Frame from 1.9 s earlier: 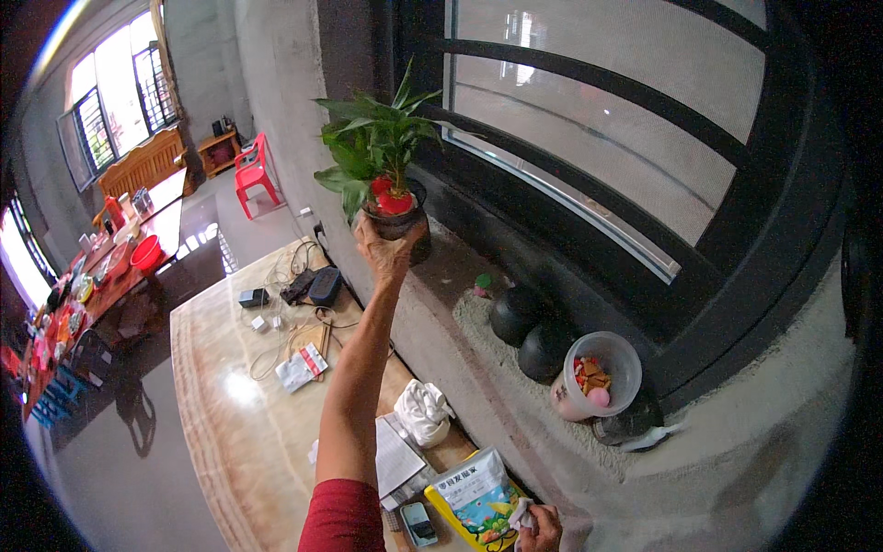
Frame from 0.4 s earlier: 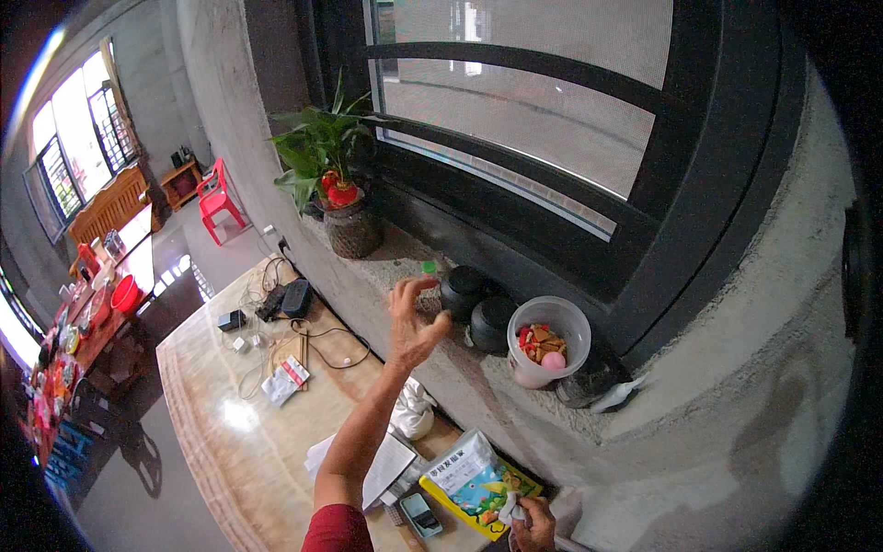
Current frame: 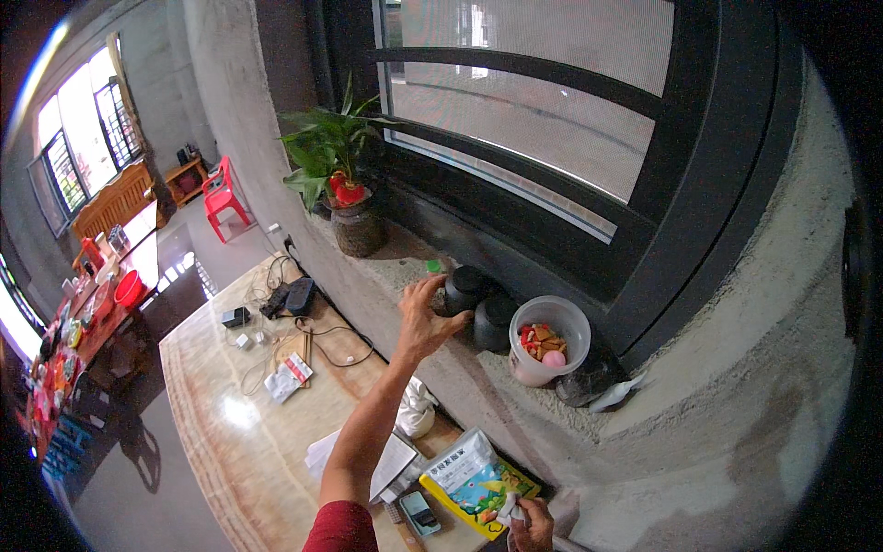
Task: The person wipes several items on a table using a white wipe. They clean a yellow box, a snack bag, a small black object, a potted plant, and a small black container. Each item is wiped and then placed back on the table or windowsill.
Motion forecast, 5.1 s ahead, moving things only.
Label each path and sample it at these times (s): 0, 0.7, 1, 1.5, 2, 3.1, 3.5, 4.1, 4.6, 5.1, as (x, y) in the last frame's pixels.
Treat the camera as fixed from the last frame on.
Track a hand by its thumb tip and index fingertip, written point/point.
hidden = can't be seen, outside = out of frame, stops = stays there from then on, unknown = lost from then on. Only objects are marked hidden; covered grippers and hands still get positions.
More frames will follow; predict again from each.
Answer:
small black lidded jar: (465, 291) (420, 408) (419, 514) outside outside outside outside outside outside outside
white wipe: (510, 509) (512, 486) (423, 516) (409, 551) outside outside outside outside outside outside
left hand: (466, 316)/(445, 279) (440, 421)/(410, 379) (463, 518)/(429, 473) outside/(392, 530) outside outside outside outside outside outside
right hand: (512, 518)/(518, 499) (513, 499)/(525, 475) (443, 527)/(429, 509) outside/(411, 533) outside outside outside outside outside outside

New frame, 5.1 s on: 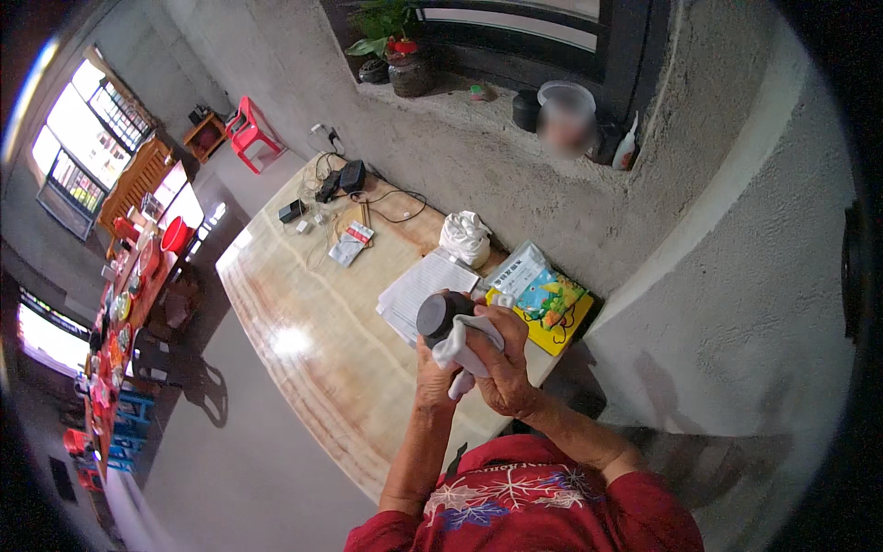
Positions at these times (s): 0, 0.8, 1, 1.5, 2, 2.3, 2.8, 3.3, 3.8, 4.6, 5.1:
small black lidded jar: (446, 319) (481, 349) (492, 360) (500, 358) (503, 372) (479, 340) (479, 352) (453, 312) (463, 320) (470, 342) (490, 358)
white wipe: (462, 346) (506, 335) (503, 350) (503, 320) (486, 355) (504, 342) (492, 336) (461, 339) (512, 303) (479, 322) (499, 324)
left hand: (465, 331)/(450, 298) (481, 356)/(458, 309) (505, 378)/(473, 313) (510, 388)/(476, 324) (517, 395)/(472, 317) (485, 353)/(468, 314) (461, 334)/(483, 319) (418, 305)/(463, 296) (414, 315)/(466, 303) (454, 331)/(464, 310) (507, 387)/(445, 306)
right hand: (471, 362)/(467, 324) (512, 346)/(503, 315) (514, 352)/(491, 334) (504, 314)/(495, 305) (494, 353)/(485, 344) (500, 333)/(494, 308) (487, 378)/(484, 313) (464, 352)/(454, 332) (524, 311)/(512, 288) (496, 337)/(488, 309) (506, 335)/(502, 331)

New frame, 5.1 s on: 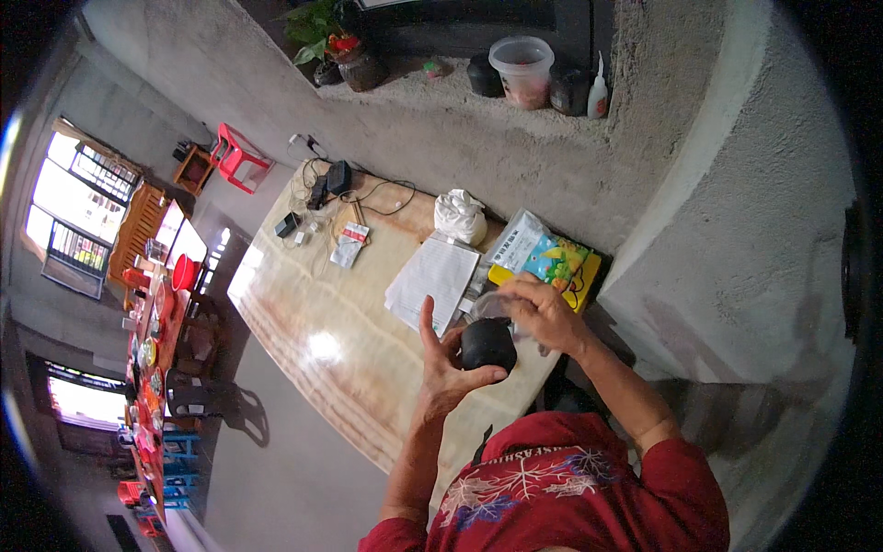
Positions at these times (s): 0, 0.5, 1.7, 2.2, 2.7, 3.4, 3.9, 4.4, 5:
small black lidded jar: (487, 346) (491, 359) (455, 332) (467, 321) (467, 338) (446, 335) (429, 321) (415, 326) (456, 333)
white wipe: (493, 308) (476, 316) (473, 312) (441, 354) (477, 283) (434, 305) (488, 333) (456, 370) (474, 292)
left hand: (507, 375)/(434, 299) (501, 382)/(442, 303) (483, 359)/(454, 304) (491, 344)/(451, 307) (508, 356)/(442, 314) (420, 319)/(436, 297) (425, 337)/(420, 295) (408, 344)/(406, 296) (455, 356)/(452, 304)
right hand: (502, 319)/(497, 315) (490, 322)/(480, 321) (498, 337)/(481, 312) (466, 377)/(443, 366) (486, 285)/(480, 272) (447, 333)/(432, 304) (499, 331)/(482, 302) (451, 380)/(439, 336) (481, 291)/(461, 284)

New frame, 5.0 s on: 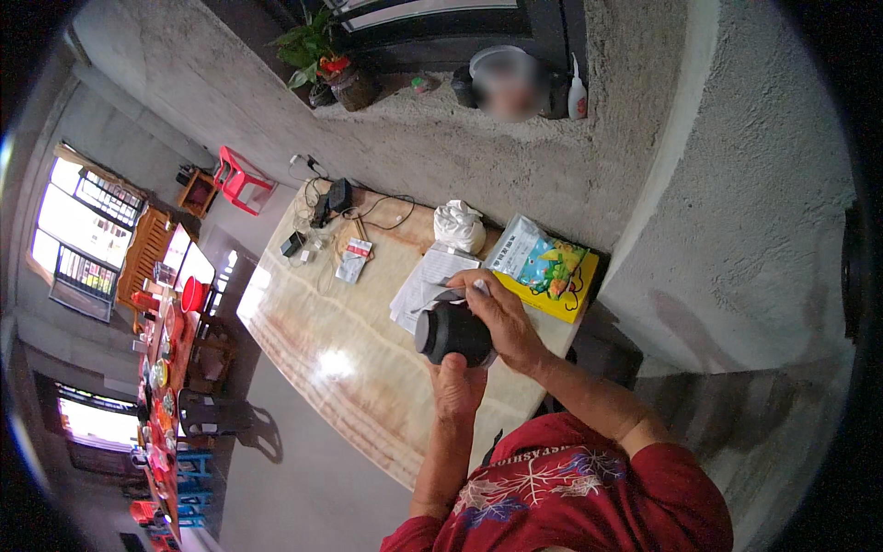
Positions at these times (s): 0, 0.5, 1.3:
small black lidded jar: (453, 334) (445, 338) (483, 346)
white wipe: (466, 294) (475, 320) (458, 323)
left hand: (451, 355)/(449, 308) (489, 357)/(430, 315) (519, 358)/(432, 304)
right hand: (473, 292)/(455, 287) (487, 358)/(473, 313) (481, 342)/(471, 326)

